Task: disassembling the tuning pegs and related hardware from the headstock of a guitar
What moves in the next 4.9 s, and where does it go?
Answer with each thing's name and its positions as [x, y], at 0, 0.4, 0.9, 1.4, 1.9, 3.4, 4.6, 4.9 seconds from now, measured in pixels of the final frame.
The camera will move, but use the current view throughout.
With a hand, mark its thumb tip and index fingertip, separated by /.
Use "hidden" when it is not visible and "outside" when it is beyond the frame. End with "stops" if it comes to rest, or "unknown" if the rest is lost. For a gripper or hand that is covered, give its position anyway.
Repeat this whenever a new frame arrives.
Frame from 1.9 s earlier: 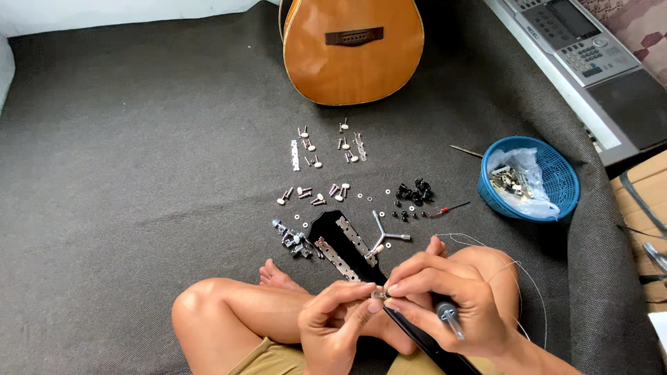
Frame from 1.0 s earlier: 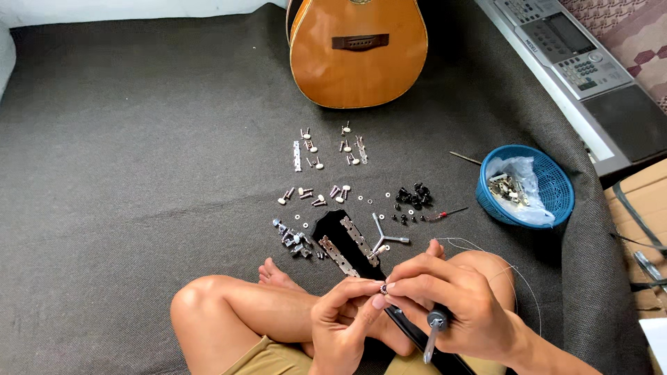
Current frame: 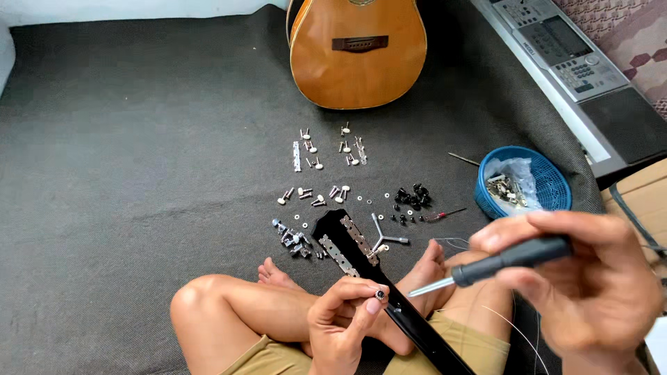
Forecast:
black-handled screwdriver: [495, 265] [464, 296] [457, 293] [445, 293] [428, 291] [432, 272] [427, 273] [422, 274]
metal tuning peg: [380, 295] [379, 299] [380, 299] [380, 299] [379, 300] [371, 289] [355, 283] [350, 280]
left hand: [377, 300]/[378, 293] [374, 304]/[378, 300] [376, 304]/[377, 300] [377, 304]/[379, 300] [377, 303]/[376, 301] [368, 295]/[368, 289] [346, 289]/[348, 282] [342, 287]/[344, 278]
right hand: [503, 274]/[537, 225] [473, 311]/[512, 272] [471, 307]/[504, 270] [442, 308]/[482, 270] [457, 307]/[464, 275] [485, 270]/[476, 249] [451, 282]/[435, 266] [442, 285]/[433, 266]

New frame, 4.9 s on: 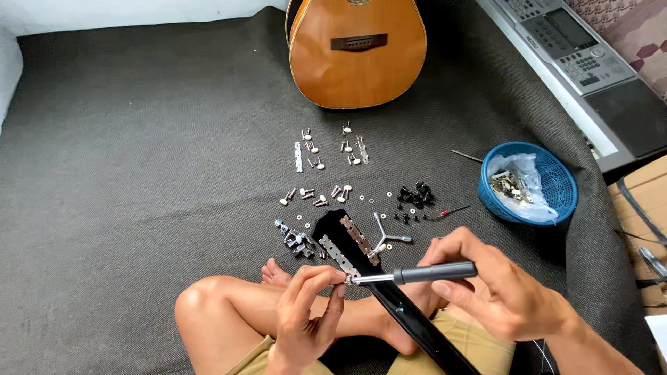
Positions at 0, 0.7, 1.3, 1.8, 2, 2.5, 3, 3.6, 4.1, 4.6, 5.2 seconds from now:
black-handled screwdriver: [419, 274] [461, 242] [415, 255] [423, 308] [431, 276] [445, 217] [440, 215] [435, 214] [454, 249] [454, 249] hidden
small red-collared screwdriver: [448, 211] [448, 211] [448, 211] [448, 211] [448, 211] [448, 211] [448, 211] [448, 211] [453, 208] [418, 214] [299, 234]
metal tuning peg: [347, 280] [331, 277] [318, 292] [359, 295] [363, 281] [388, 193] [356, 187] stops
left hand: [339, 287]/[341, 278] [329, 285]/[331, 279] [319, 300]/[322, 285] [358, 300]/[359, 291] [362, 296]/[364, 283] [343, 294]/[347, 283] [332, 277]/[331, 269] [338, 280]/[339, 279] [339, 281]/[341, 278] [321, 254]/[319, 241] [328, 251]/[314, 239]
right hand: [438, 284]/[430, 265] [458, 222]/[470, 235] [389, 260]/[388, 263] [371, 297]/[373, 289] [380, 287]/[371, 272] [395, 195]/[389, 194] [357, 189]/[357, 182] [427, 198]/[427, 199] [439, 222]/[431, 216] [458, 168]/[459, 204] [337, 233]/[351, 266]

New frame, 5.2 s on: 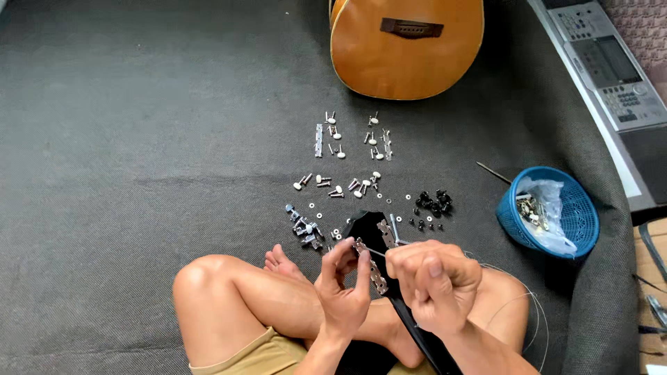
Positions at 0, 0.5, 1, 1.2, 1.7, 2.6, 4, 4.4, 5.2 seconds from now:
small red-collared screwdriver: [388, 256] [370, 249] [364, 252] [354, 256] [337, 259] [292, 266] hidden hidden hidden
left hand: [364, 257]/[350, 241] [364, 255]/[358, 245] [365, 256]/[345, 235] [362, 253]/[340, 229] [352, 252]/[353, 242] [359, 258]/[359, 238] [354, 244]/[346, 247] [353, 247]/[334, 246] [353, 247]/[336, 248]
right hand: [431, 261]/[426, 296] [420, 255]/[418, 291] [422, 262]/[417, 298] [419, 261]/[415, 296] [423, 251]/[398, 275] [381, 251]/[385, 254] [390, 278]/[368, 256] [388, 281]/[375, 258] [382, 265]/[376, 247]

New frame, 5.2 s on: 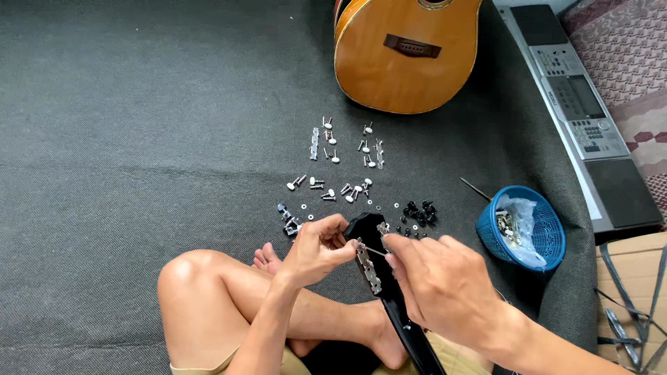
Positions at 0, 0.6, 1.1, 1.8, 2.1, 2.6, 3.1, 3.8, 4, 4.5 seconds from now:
small red-collared screwdriver: [386, 255] [394, 254] [397, 256] [398, 258] [399, 260] [398, 259] [401, 260] [432, 268] [472, 265] [487, 255]
left hand: [355, 244]/[339, 244] [361, 257]/[362, 243] [360, 242]/[365, 239] [366, 244]/[371, 238] [367, 245]/[365, 239] [364, 247]/[367, 237] [366, 245]/[364, 239] [363, 248]/[357, 240] [364, 249]/[360, 239] [370, 223]/[375, 217]
right hand: [392, 258]/[386, 242] [400, 258]/[389, 237] [400, 262]/[389, 235] [399, 266]/[387, 232] [398, 267]/[389, 232] [404, 265]/[388, 233] [399, 262]/[390, 231] [439, 278]/[425, 258] [482, 269]/[472, 251] [495, 264]/[485, 251]

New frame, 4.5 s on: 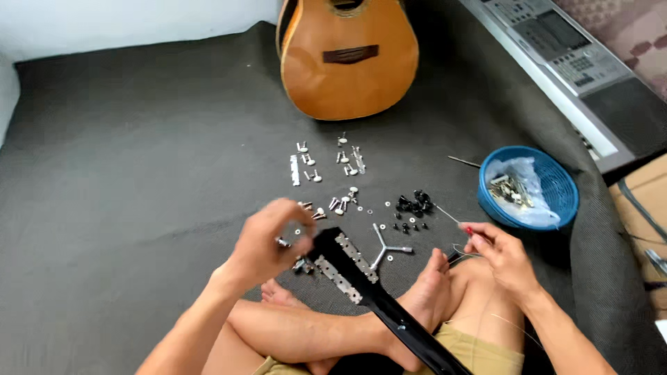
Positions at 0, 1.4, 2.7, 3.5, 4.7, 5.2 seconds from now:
small red-collared screwdriver: [467, 229] [471, 246] [475, 237] [365, 304] [337, 301] [350, 301]
left hand: [311, 238]/[309, 232] [359, 226]/[358, 222] [306, 272]/[308, 276] [340, 295]/[342, 281] [344, 290]/[345, 292] [341, 287]/[338, 296]
right hand: [476, 235]/[465, 225] [468, 245]/[469, 249] [475, 244]/[474, 232] [365, 308]/[369, 304] [351, 319]/[332, 313] [348, 305]/[358, 303]

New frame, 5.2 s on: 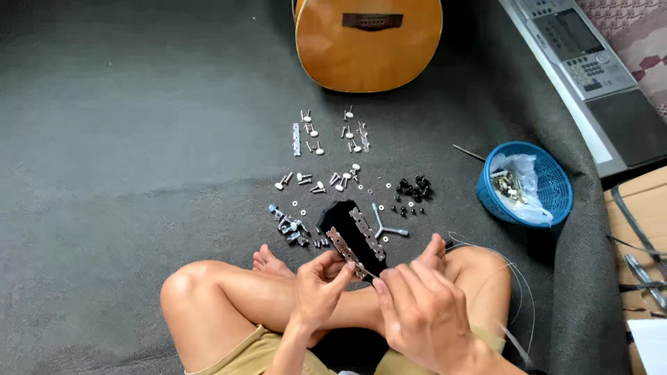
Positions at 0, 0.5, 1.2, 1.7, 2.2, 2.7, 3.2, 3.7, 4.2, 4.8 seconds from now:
small red-collared screwdriver: [377, 278] [378, 267] [373, 258] [373, 257] [373, 263] [371, 273] [381, 267] [378, 270] [372, 273] [377, 266]
left hand: [353, 264]/[349, 273] [358, 259]/[354, 277] [352, 247]/[347, 266] [350, 247]/[342, 268] [351, 250]/[338, 268] [348, 253]/[330, 272] [348, 252]/[330, 272] [347, 252]/[328, 273] [348, 253]/[327, 272] [327, 251]/[325, 255]
right hand: [376, 282]/[384, 280] [381, 279]/[384, 280] [377, 261]/[391, 257] [376, 261]/[373, 266] [403, 290]/[375, 262] [370, 280]/[372, 268] [387, 268]/[379, 249] [380, 272]/[374, 252] [379, 280]/[367, 256] [384, 270]/[372, 253]

